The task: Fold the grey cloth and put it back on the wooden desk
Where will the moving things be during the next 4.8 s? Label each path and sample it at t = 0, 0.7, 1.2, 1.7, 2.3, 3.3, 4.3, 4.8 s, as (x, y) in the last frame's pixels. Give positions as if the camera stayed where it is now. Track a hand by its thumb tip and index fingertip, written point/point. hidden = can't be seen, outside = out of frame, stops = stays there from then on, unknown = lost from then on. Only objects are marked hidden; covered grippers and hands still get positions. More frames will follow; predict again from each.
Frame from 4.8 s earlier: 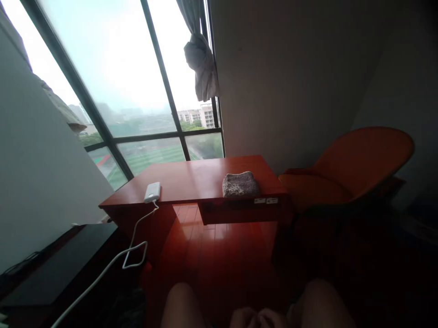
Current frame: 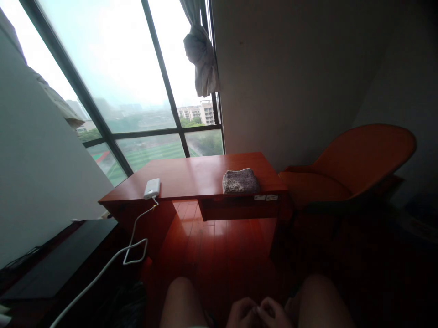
left hand: (260, 308)/(259, 316) (258, 306)/(255, 316) (259, 306)/(255, 314) (259, 308)/(254, 313) (261, 314)/(256, 315) (260, 308)/(254, 313) (260, 306)/(254, 314) (249, 238)/(248, 225)

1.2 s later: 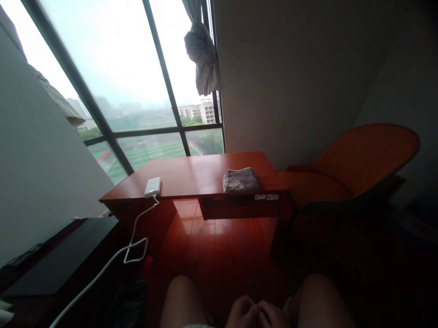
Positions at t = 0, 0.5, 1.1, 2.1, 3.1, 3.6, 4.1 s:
left hand: (259, 305)/(255, 313) (259, 307)/(255, 312) (261, 313)/(256, 314) (260, 307)/(254, 313) (260, 305)/(254, 313) (250, 238)/(249, 224) (252, 198)/(251, 177)

